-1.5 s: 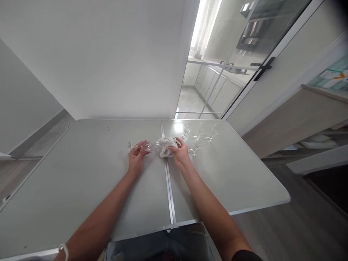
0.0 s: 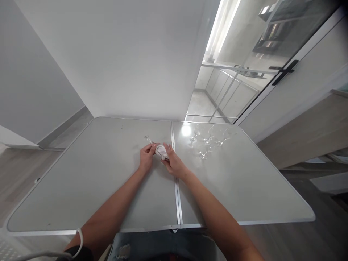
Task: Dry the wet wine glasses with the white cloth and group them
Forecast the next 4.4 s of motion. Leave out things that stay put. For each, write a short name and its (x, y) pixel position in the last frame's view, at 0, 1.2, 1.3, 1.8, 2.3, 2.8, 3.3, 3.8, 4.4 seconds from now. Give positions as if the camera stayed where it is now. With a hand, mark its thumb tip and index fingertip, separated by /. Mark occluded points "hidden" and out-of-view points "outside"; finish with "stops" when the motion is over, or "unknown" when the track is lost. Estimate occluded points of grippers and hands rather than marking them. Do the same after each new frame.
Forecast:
clear wine glass: (157, 147) (158, 148) (159, 148) (171, 148) (170, 152) (171, 149) (170, 154) (170, 153) (167, 147)
white cloth: (163, 152) (163, 155) (164, 154) (179, 148) (174, 150) (178, 146) (175, 153) (179, 153) (169, 145)
left hand: (156, 145)/(159, 145) (154, 145)/(157, 145) (155, 145)/(158, 146) (158, 148)/(165, 146) (167, 155)/(166, 156) (166, 155)/(165, 151) (166, 155)/(167, 162) (168, 157)/(167, 161) (163, 150)/(164, 156)
right hand: (163, 160)/(162, 143) (167, 160)/(169, 138) (166, 161)/(167, 140) (182, 150)/(180, 136) (176, 155)/(174, 138) (176, 151)/(177, 135) (175, 160)/(173, 141) (176, 151)/(176, 136) (179, 143)/(178, 144)

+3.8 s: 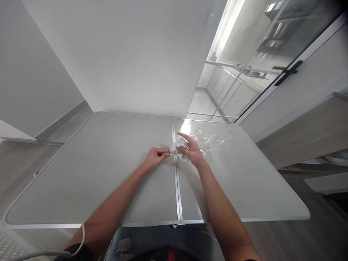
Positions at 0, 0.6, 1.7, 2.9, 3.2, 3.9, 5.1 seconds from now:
clear wine glass: (172, 150) (169, 144) (175, 154) (173, 147) (175, 148) (164, 145) (158, 143)
white cloth: (181, 150) (171, 143) (178, 150) (175, 144) (179, 147) (167, 155) (165, 152)
left hand: (170, 154)/(168, 158) (164, 147)/(165, 154) unknown
right hand: (178, 149)/(178, 134) (181, 140)/(180, 142) (181, 145)/(175, 145) (172, 147)/(171, 142) (187, 140)/(183, 139) (168, 151)/(167, 149) (167, 153)/(166, 151)

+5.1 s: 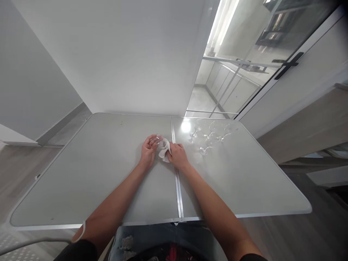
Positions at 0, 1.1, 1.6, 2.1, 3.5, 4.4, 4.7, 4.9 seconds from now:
white cloth: (164, 151) (167, 155) (172, 146) (172, 146) (175, 143) (174, 145) (173, 146) (171, 148)
left hand: (156, 143)/(156, 136) (163, 149)/(162, 139) (163, 145)/(152, 138) (165, 146)/(153, 140) (163, 145)/(151, 140) stops
right hand: (167, 151)/(166, 150) (168, 150)/(168, 153) (174, 142)/(173, 141) (173, 140)/(173, 141) (175, 140)/(174, 141) (174, 141)/(173, 143) (172, 142)/(172, 144) (173, 144)/(172, 144)

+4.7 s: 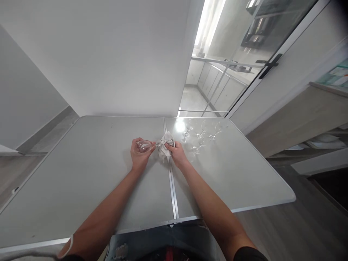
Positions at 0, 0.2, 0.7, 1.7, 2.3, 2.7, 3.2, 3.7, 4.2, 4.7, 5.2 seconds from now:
clear wine glass: (150, 146) (147, 145) (151, 144) (241, 146) (217, 142) (216, 142) (215, 145) stops
white cloth: (165, 147) (163, 149) (163, 151) (227, 156) (215, 156) (216, 155) (185, 166) (177, 149) stops
left hand: (155, 147)/(144, 142) (154, 145)/(141, 141) (155, 146)/(149, 139) (156, 145)/(154, 156) (155, 145)/(154, 155) (155, 145)/(154, 155) (157, 147)/(152, 157) (160, 149)/(157, 159) stops
right hand: (164, 144)/(164, 145) (165, 145)/(165, 145) (158, 153)/(156, 147) (222, 149)/(222, 151) (212, 148)/(213, 150) (212, 148)/(214, 150) (180, 162)/(181, 168) (159, 152)/(159, 153) stops

